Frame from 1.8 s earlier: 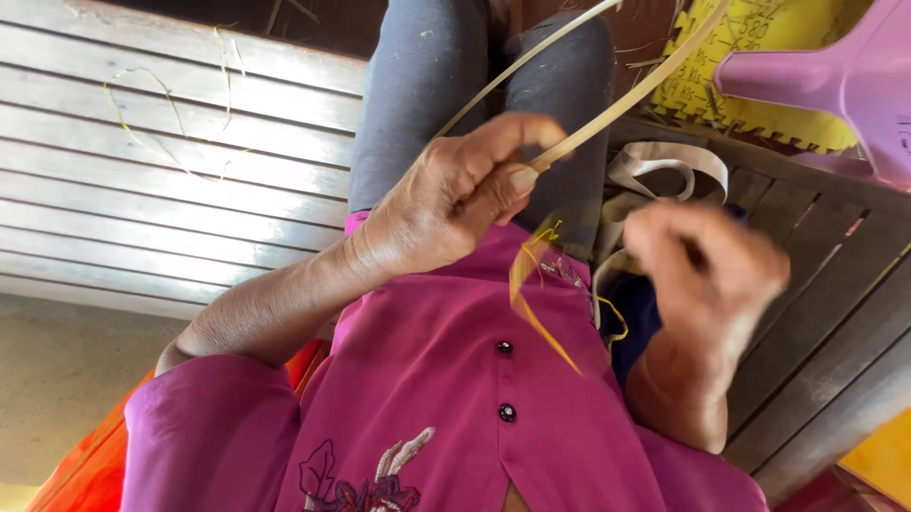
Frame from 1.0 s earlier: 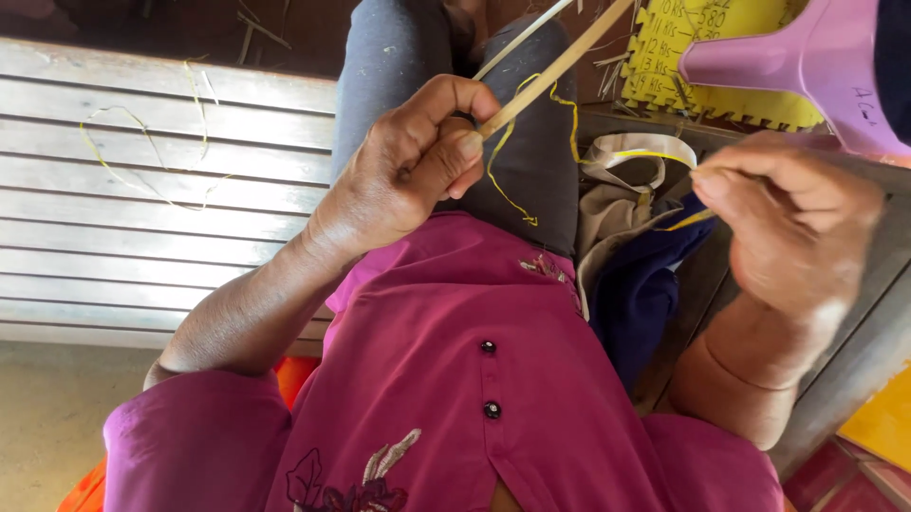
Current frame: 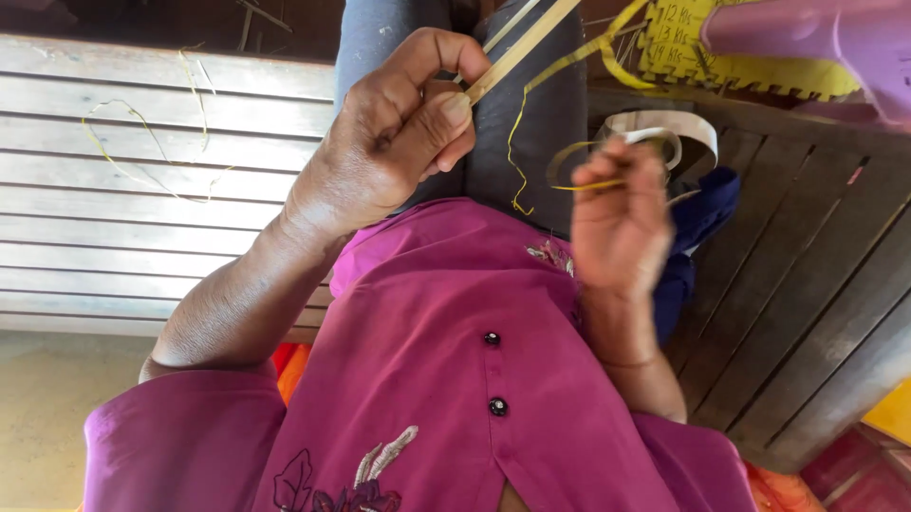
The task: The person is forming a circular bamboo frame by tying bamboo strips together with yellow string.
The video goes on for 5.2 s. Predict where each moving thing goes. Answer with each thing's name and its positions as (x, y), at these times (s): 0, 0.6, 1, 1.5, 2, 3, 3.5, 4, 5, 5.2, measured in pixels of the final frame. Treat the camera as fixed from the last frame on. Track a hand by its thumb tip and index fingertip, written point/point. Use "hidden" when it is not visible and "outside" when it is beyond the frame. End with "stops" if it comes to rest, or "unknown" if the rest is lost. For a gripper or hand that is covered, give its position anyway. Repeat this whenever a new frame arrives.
bamboo strip hoop: (524, 46) (531, 60) (517, 56) (550, 36) (553, 26) outside (518, 149) (533, 108) outside (469, 84)
yellow string: (591, 50) (565, 91) (566, 84) (557, 79) (498, 91) (465, 95) (449, 134) outside (445, 7) (450, 6)
left hand: (466, 100)/(485, 88) (478, 100)/(496, 92) (468, 94)/(487, 87) (471, 117)/(489, 84) (475, 117)/(489, 80) (476, 116)/(459, 128) (448, 163)/(436, 169) (406, 134)/(399, 130) (442, 16)/(430, 30) (447, 31)/(443, 4)
right hand: (648, 168)/(640, 157) (562, 188)/(567, 171) (541, 195)/(544, 193) (558, 112)/(569, 99) (512, 126)/(509, 92) (520, 82)/(510, 121) (477, 135)/(480, 155) outside (485, 35)/(473, 40) outside/(491, 3)

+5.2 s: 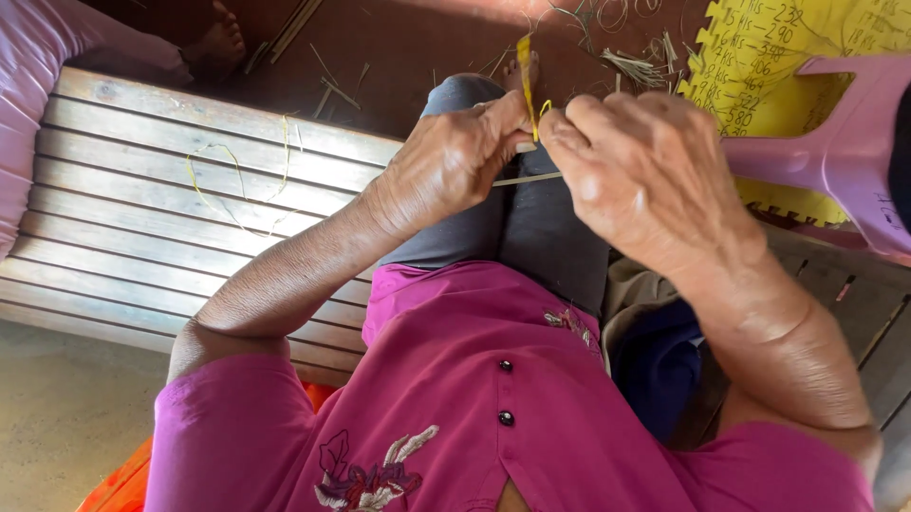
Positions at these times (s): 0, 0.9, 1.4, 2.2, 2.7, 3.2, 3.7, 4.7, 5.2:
bamboo strip hoop: (538, 176) (596, 110) (608, 104) (556, 200) (572, 167) (582, 175) (554, 168) (594, 133) (604, 142)
yellow string: (535, 125) (560, 93) (532, 107) (534, 147) (517, 159) (587, 107) (524, 163) (526, 141) (533, 149)
left hand: (528, 140)/(529, 123) (528, 112)/(533, 111) (524, 107)/(532, 105) (522, 155)/(523, 146) (515, 188)/(526, 161) (493, 178)/(504, 157) (512, 173)/(523, 153) (528, 145)/(531, 137) (536, 149)/(529, 150)
right hand: (557, 123)/(565, 128) (623, 63)/(609, 89) (531, 135)/(522, 127) (547, 125)/(550, 137) (530, 154)/(526, 154) (696, 29)/(715, 20) (566, 186)/(558, 149) (532, 163)/(522, 155) (537, 184)/(528, 171)

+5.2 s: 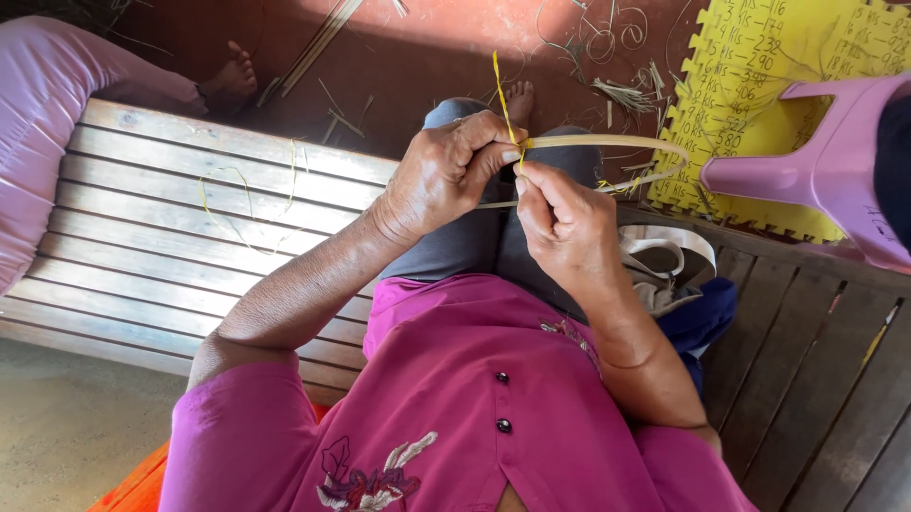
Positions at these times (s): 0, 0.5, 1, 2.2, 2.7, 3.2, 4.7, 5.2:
bamboo strip hoop: (584, 139) (574, 159) (583, 131) (585, 152) (584, 151) (561, 175) (559, 164) (559, 167)
yellow string: (520, 149) (522, 163) (517, 155) (567, 118) (520, 161) (527, 173) (577, 164) (575, 170)
left hand: (521, 148)/(515, 149) (509, 176)/(519, 161) (510, 139)/(515, 128) (512, 158)/(521, 144) (518, 161)/(525, 145) (518, 192)/(522, 158) (540, 151)/(578, 165) (545, 171)/(586, 175)
right hand: (525, 184)/(516, 172) (527, 145)/(521, 145) (536, 178)/(533, 151) unknown

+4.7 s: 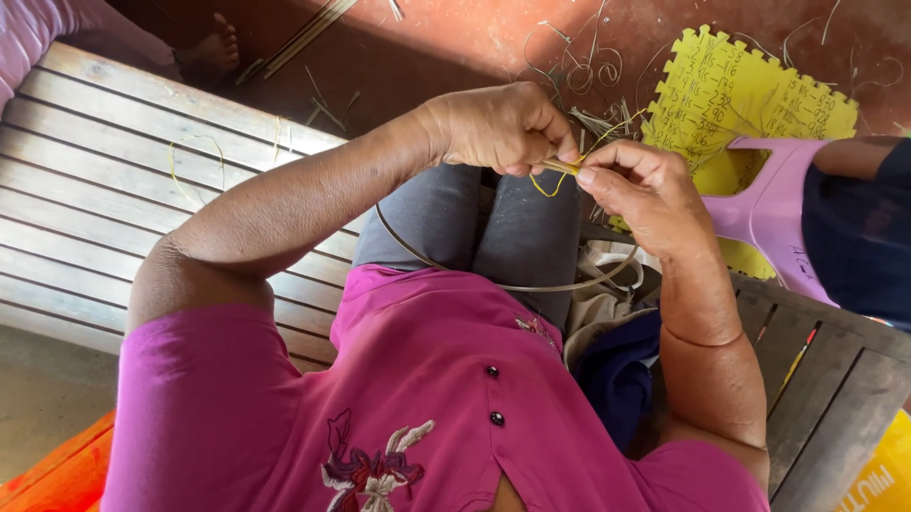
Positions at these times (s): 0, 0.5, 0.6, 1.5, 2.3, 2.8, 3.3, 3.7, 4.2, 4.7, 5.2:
bamboo strip hoop: (552, 166) (552, 170) (552, 170) (551, 163) (551, 168) (551, 170) (572, 164) (593, 166) (593, 167) (579, 175) (594, 186)
yellow string: (569, 168) (566, 174) (567, 174) (570, 168) (570, 171) (571, 172) (578, 165) (573, 159) (572, 163) (588, 176) (567, 174)
left hand: (537, 152)/(569, 169) (540, 170)/(576, 179) (537, 168)/(574, 179) (537, 155)/(573, 171) (539, 169)/(571, 178) (544, 173)/(572, 177) (556, 161)/(574, 169) (555, 148)/(578, 154) (563, 153)/(577, 150) (556, 167)/(578, 160) (554, 169)/(569, 168)
right hand: (580, 171)/(578, 175) (582, 178)/(581, 180) (580, 179)/(580, 181) (581, 174)/(577, 171) (579, 180)/(577, 173) (580, 180)/(577, 170) (587, 175)/(586, 162) (553, 198)/(575, 172) (567, 195)/(558, 184) (598, 180)/(583, 182) (570, 148)/(565, 140)

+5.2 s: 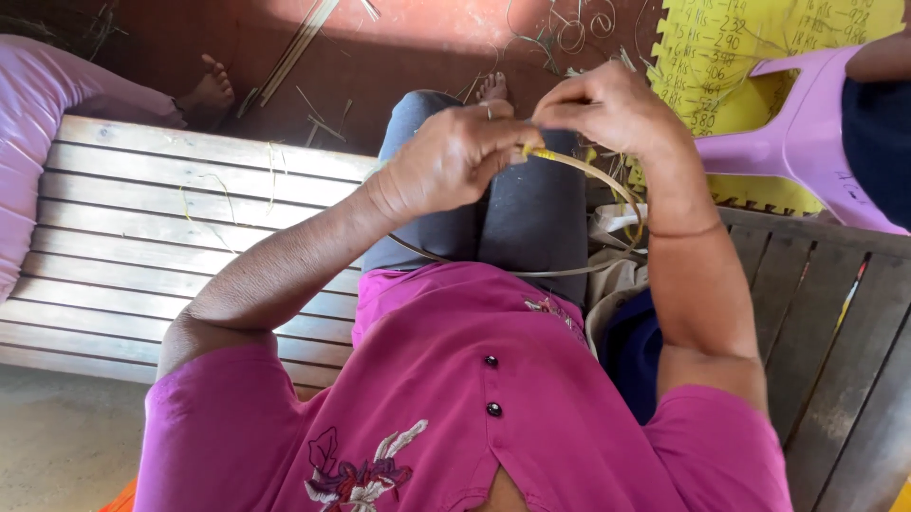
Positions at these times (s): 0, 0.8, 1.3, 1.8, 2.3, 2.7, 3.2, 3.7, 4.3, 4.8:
bamboo strip hoop: (567, 159) (555, 149) (564, 151) (568, 133) (571, 144) (570, 141) (566, 137) (578, 116) (583, 151) (572, 129)
yellow string: (541, 151) (552, 147) (556, 123) (534, 128) (550, 135) (545, 128) (551, 140) (548, 110) (568, 146) (560, 93)
left hand: (521, 149)/(537, 146) (527, 144)/(548, 134) (522, 138)/(537, 140) (524, 124)/(531, 129) (523, 141)/(542, 126) (532, 133)/(546, 123) (536, 124)/(544, 127) (529, 102)/(543, 103) (549, 154)/(560, 126) (522, 123)/(541, 118)
right hand: (543, 123)/(537, 116) (567, 148)/(564, 163) (616, 84)/(611, 80) (530, 171)/(531, 144) (555, 107)/(549, 110) (559, 110)/(542, 74) (578, 106)/(577, 112) (517, 153)/(525, 123) (551, 115)/(544, 116) (753, 45)/(748, 35)

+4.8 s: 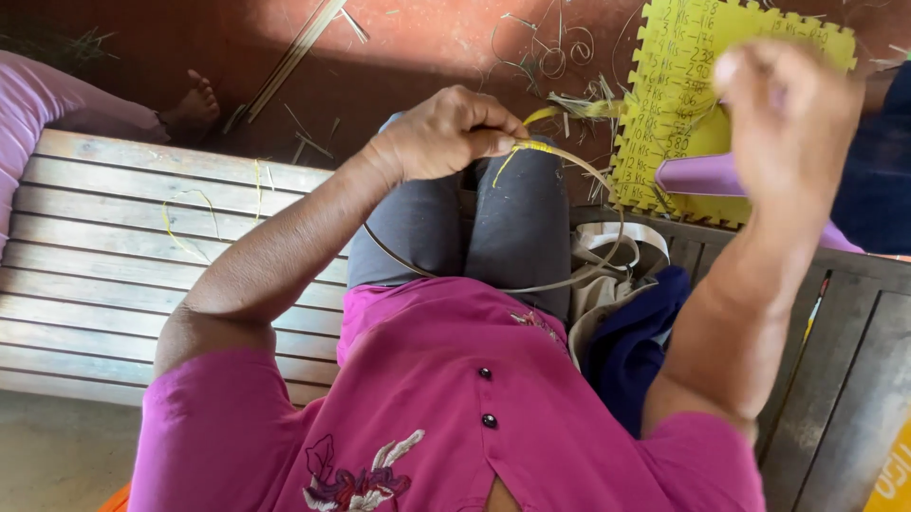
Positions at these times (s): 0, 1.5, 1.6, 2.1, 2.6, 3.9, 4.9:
bamboo strip hoop: (555, 151) (578, 183) (577, 184) (564, 151) (531, 144) (524, 143) (561, 129)
yellow string: (544, 117) (557, 174) (553, 176) (575, 113) (518, 153) (515, 164) (529, 133)
left hand: (508, 144)/(526, 140) (536, 173)/(543, 168) (530, 177)/(545, 168) (513, 138)/(528, 140) (512, 139)/(525, 144) (525, 141)/(532, 145) (521, 119)/(534, 127)
right hand: (720, 77)/(716, 68) (546, 120)/(538, 127) (520, 137)/(520, 136) (716, 49)/(733, 56) (525, 143)/(530, 139) (526, 154)/(518, 150) (523, 165)/(535, 134)

